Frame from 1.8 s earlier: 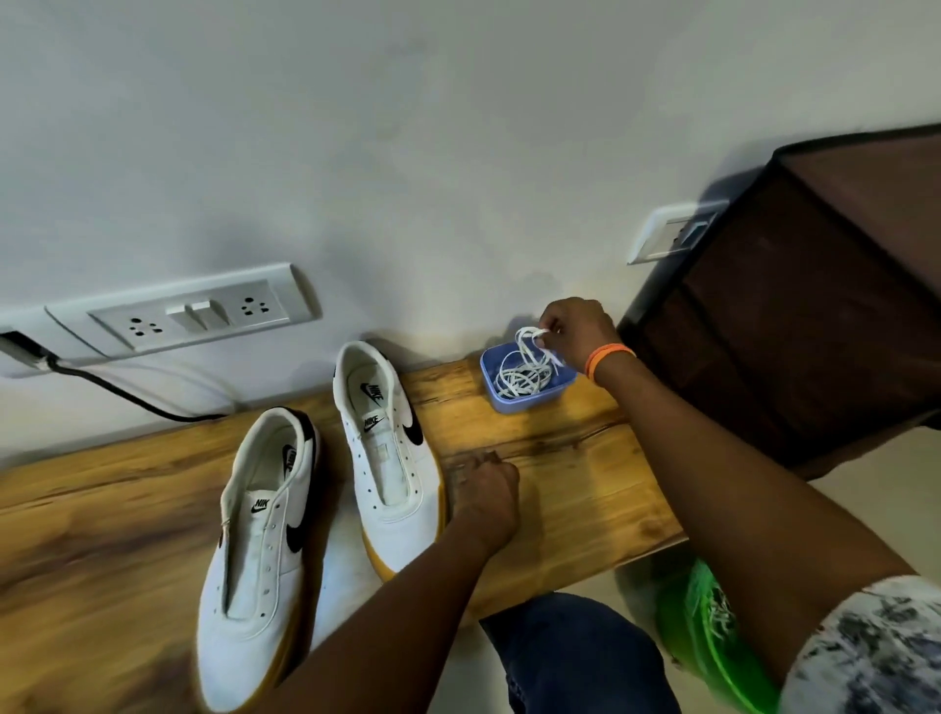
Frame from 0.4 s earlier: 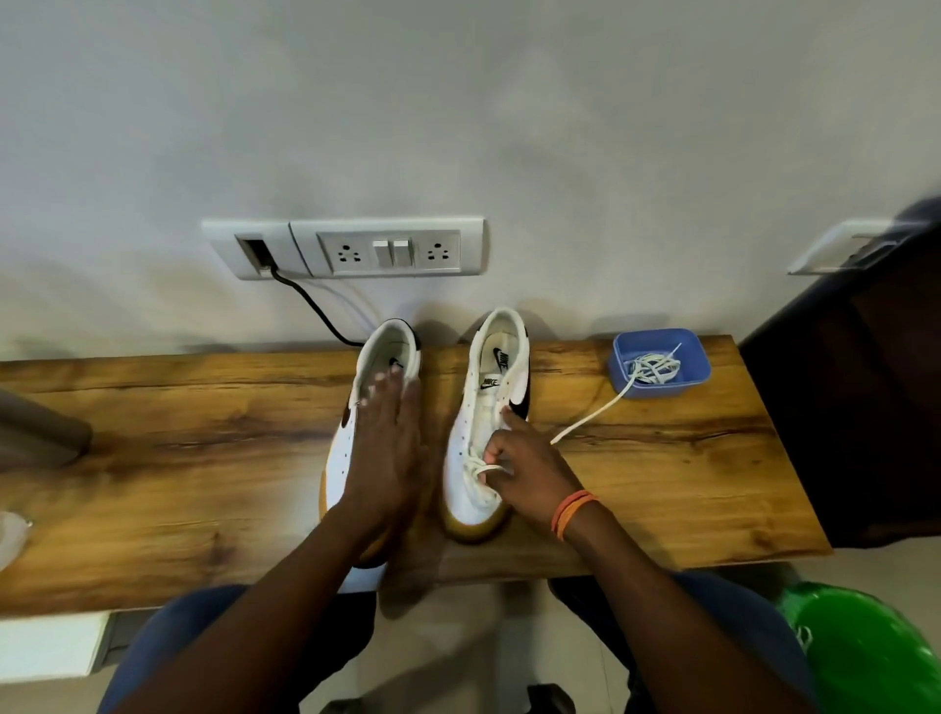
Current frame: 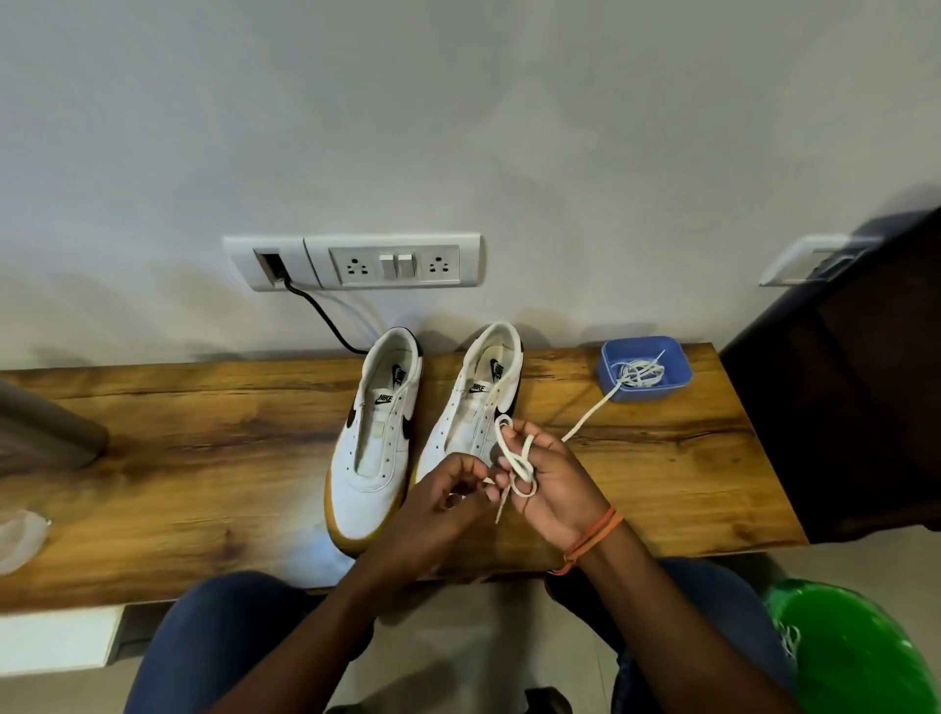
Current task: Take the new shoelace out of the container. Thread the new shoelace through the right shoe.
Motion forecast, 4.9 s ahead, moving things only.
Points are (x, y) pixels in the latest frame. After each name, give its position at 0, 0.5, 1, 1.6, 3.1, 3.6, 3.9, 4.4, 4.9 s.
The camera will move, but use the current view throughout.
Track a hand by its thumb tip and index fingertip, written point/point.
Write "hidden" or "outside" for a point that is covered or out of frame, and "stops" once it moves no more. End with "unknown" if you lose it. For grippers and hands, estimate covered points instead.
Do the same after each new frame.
white shoelace: (516, 461) (506, 476) (511, 422) (459, 415) (501, 487) (516, 495) (566, 478) (565, 477) (547, 460)
white sneaker with gum sole: (473, 412) (473, 412) (473, 412) (473, 412) (473, 412) (477, 424) (492, 430) stops
left hand: (498, 488)/(495, 482) (514, 543)/(508, 468) (406, 395)/(418, 401) (454, 410)/(456, 417) (448, 431)/(442, 423) (451, 463)/(437, 430) (474, 492)/(452, 454) (463, 481)/(449, 468) (459, 479)/(452, 469)
right hand: (495, 432)/(497, 434) (478, 458)/(467, 465) (546, 397)/(553, 403) (464, 431)/(454, 407) (461, 440)/(451, 432) (477, 444)/(475, 441) (477, 454)/(471, 448) (481, 464)/(477, 458) (474, 466)/(466, 462)

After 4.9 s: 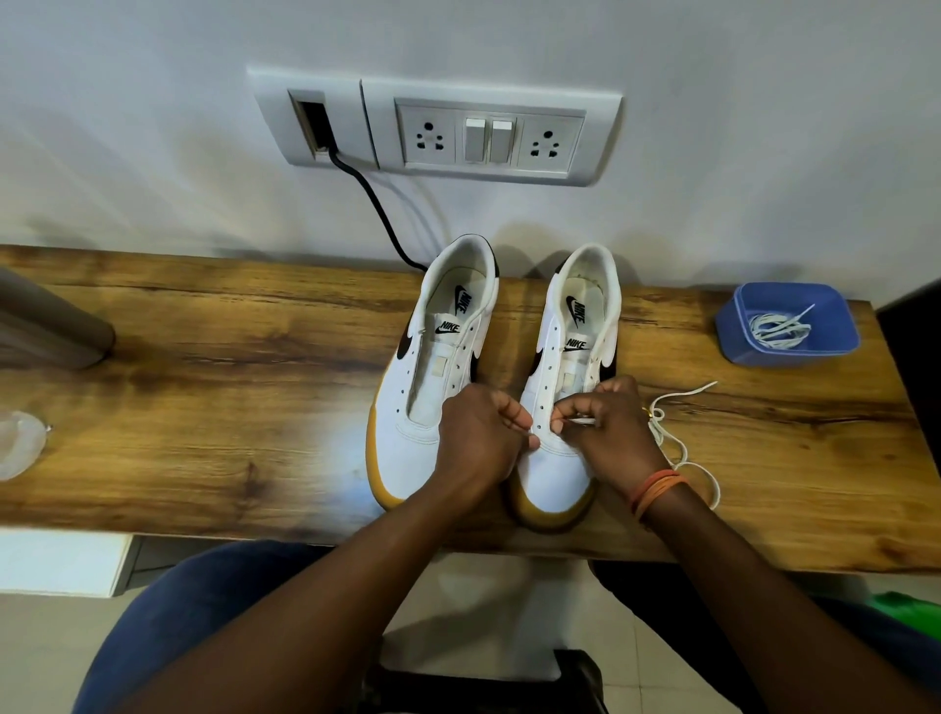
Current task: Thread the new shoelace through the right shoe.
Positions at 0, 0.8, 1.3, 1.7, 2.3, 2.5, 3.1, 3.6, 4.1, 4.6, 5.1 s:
white shoelace: (662, 433) (664, 433) (503, 392) (502, 394) (567, 427) (513, 454) (535, 425) (537, 432) (502, 426) (527, 428) (535, 432)
white sneaker with gum sole: (432, 375) (432, 375) (432, 375) (432, 375) (432, 375) (408, 350) stops
left hand: (537, 440)/(531, 428) (531, 423)/(534, 429) (454, 353)/(454, 354) (392, 269)/(402, 276) (521, 418)/(506, 423) (470, 415)/(462, 409) (519, 425)/(513, 418) (533, 458)/(524, 419) (437, 410)/(436, 384) (507, 425)/(498, 409) (514, 433)/(510, 414)
right hand: (555, 426)/(549, 420) (547, 427)/(548, 425) (544, 425)/(546, 417) (550, 430)/(560, 430) (527, 435)/(575, 412) (538, 441)/(586, 422) (555, 465)/(582, 420) stops

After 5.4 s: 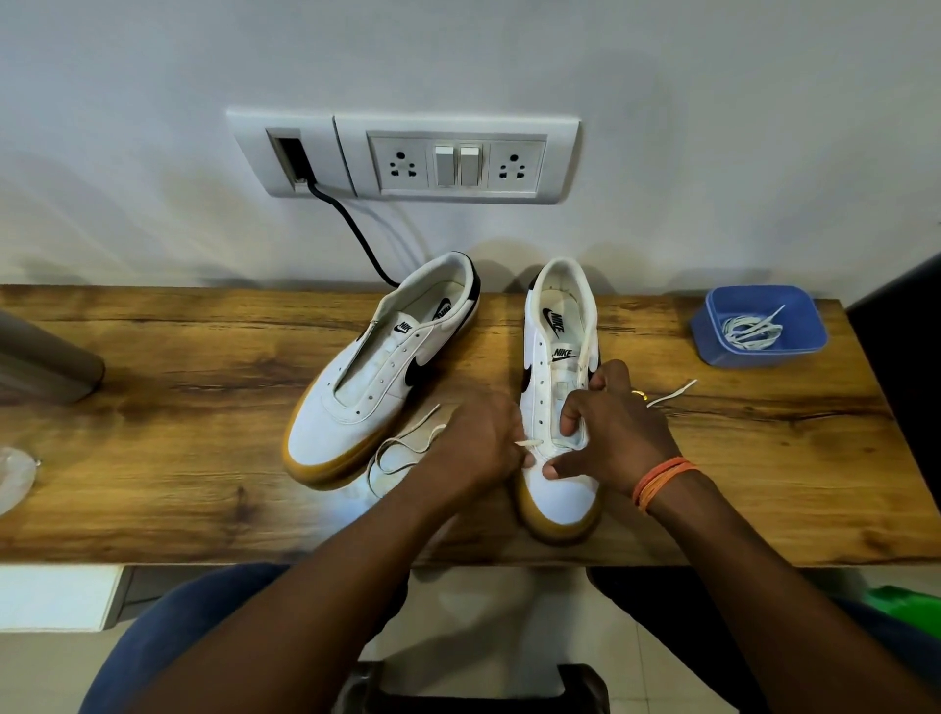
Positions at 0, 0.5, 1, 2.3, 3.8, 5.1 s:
white shoelace: (523, 443) (501, 442) (561, 443) (534, 424) (517, 415) (519, 440)
left hand: (531, 461)/(515, 449) (473, 446)/(455, 428) (535, 444)/(520, 447) (529, 346)/(530, 365) (433, 315)/(423, 298) (578, 397)/(577, 385)
right hand: (543, 475)/(568, 431) (547, 476)/(566, 434) (586, 447)/(587, 425) (642, 345)/(651, 370) (656, 344)/(663, 376) (580, 401)/(587, 380)

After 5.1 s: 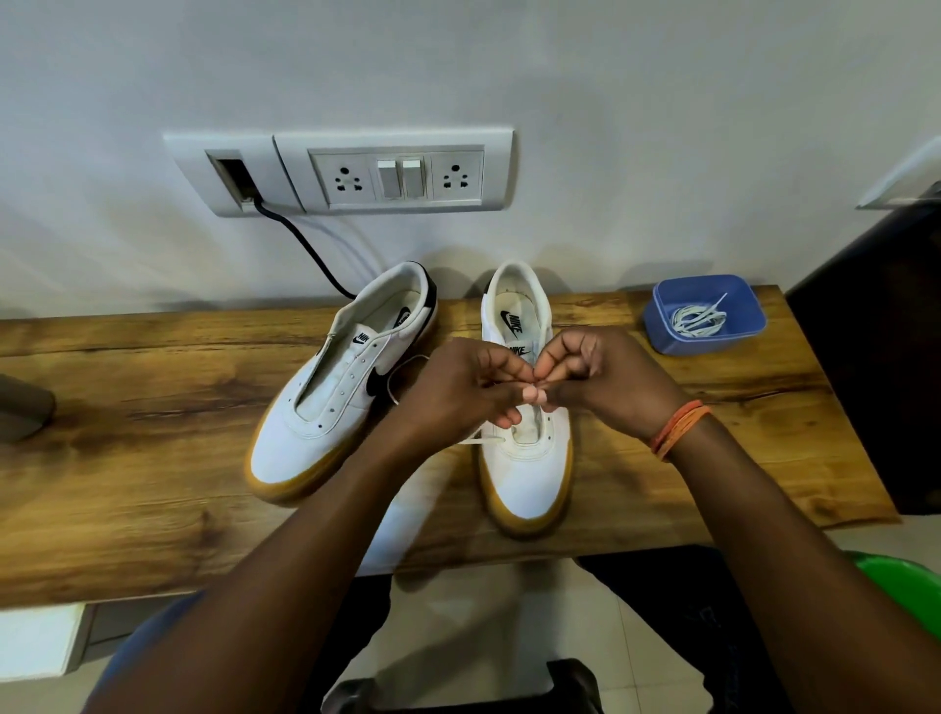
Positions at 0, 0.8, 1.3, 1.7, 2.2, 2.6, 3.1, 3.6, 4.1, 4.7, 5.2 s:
white shoelace: (478, 440) (408, 425) (412, 425) (411, 425) (412, 424) (415, 424) (419, 424) (419, 426) (420, 426) (462, 437) (468, 444)
left hand: (531, 394)/(530, 382) (526, 411)/(522, 425) (524, 415)/(525, 427) (522, 425)/(524, 429) (525, 421)/(533, 433) (520, 416)/(539, 427) (519, 426)/(530, 443) (519, 426)/(537, 436) (527, 424)/(540, 435) (512, 553)/(539, 492) (507, 563)/(535, 490)
right hand: (533, 397)/(539, 376) (573, 431)/(567, 409) (563, 442)/(555, 417) (563, 442)/(557, 416) (564, 435)/(557, 414) (567, 436)/(557, 415) (566, 444)/(559, 411) (556, 450)/(553, 415) (549, 460)/(562, 445) (642, 442)/(653, 440) (553, 444)/(564, 459)

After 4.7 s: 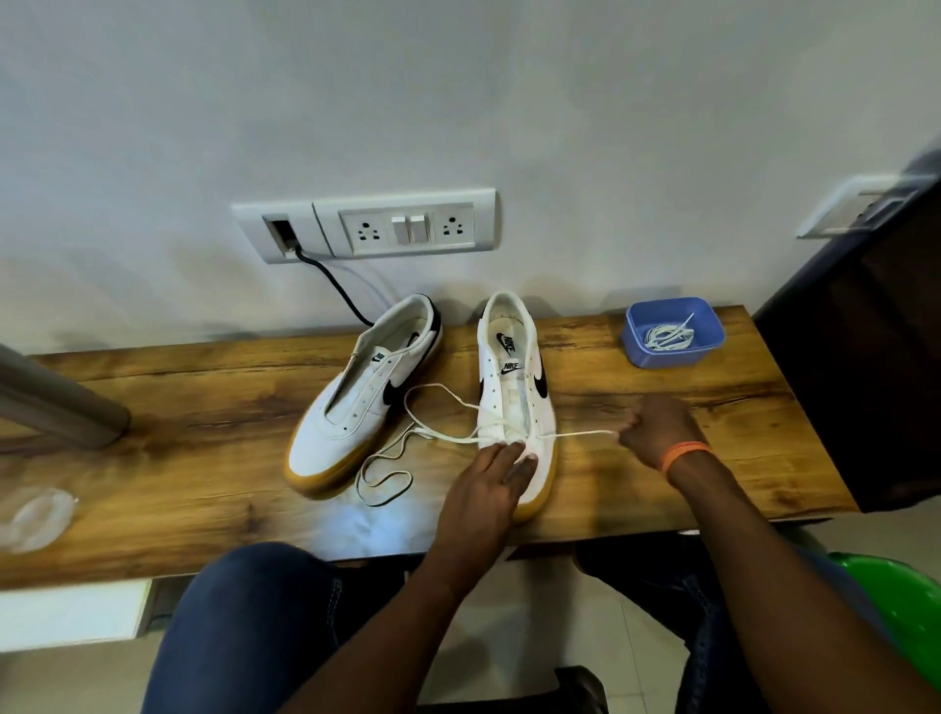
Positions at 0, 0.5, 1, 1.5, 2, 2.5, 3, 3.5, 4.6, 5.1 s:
white shoelace: (463, 439) (467, 443) (489, 436) (510, 438) (512, 438) (516, 440) (516, 443) (516, 441) (634, 337) (783, 222)
left hand: (505, 534)/(527, 481) (502, 543)/(524, 480) (505, 544)/(524, 477) (506, 543)/(526, 479) (507, 543)/(524, 475) (518, 514)/(526, 471) (490, 442)/(484, 438) (473, 454)/(460, 474) outside unknown
right hand: (616, 439)/(624, 437) (539, 441)/(548, 453) (608, 423)/(617, 398) (633, 419)/(629, 422) (575, 427)/(575, 438) (538, 437)/(542, 442) (542, 439)/(544, 443) (566, 443)/(559, 445) outside unknown

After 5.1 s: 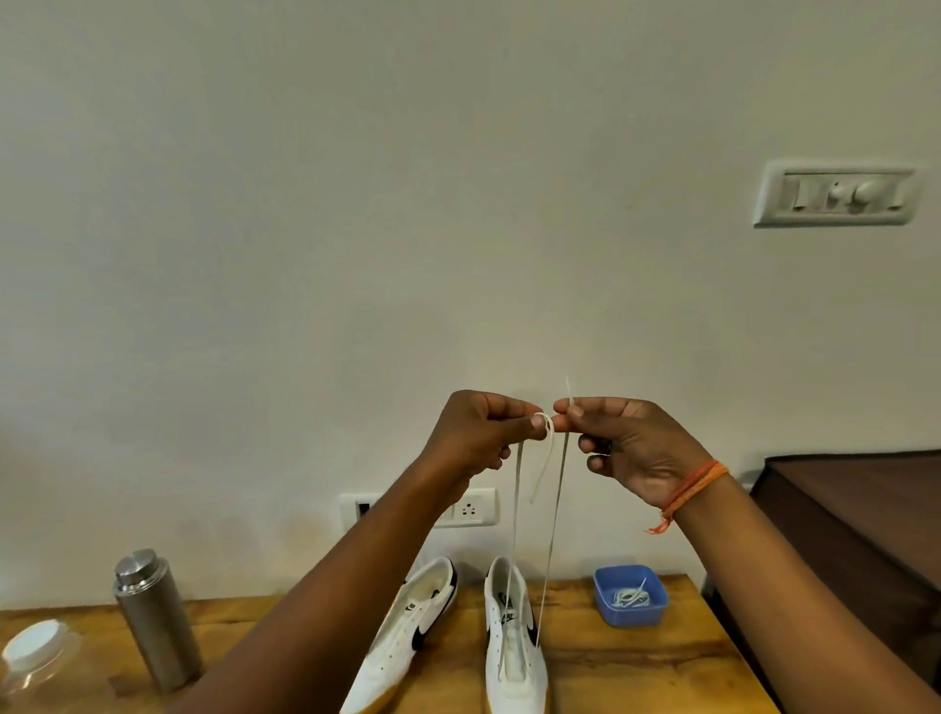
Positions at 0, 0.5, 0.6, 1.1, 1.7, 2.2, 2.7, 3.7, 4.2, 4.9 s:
white shoelace: (537, 523) (541, 497) (542, 499) (545, 682) (532, 704) outside (545, 642) (519, 478) (508, 480) (519, 708)
left hand: (541, 417)/(540, 414) (539, 376)/(555, 383) (540, 374)/(558, 384) (450, 576)/(450, 589) (500, 712)/(509, 653) (500, 712)/(508, 664) (498, 558)/(503, 563) (516, 338)/(528, 336) (496, 324)/(507, 323) (462, 601)/(460, 609)
right hand: (569, 414)/(555, 411) (563, 390)/(557, 378) (565, 391)/(560, 380) (565, 580)/(564, 582) (536, 677)/(533, 682) (576, 663)/(572, 670) (561, 542)/(559, 542) (534, 301)/(521, 303) (519, 310)/(511, 309) (555, 576)/(555, 583)

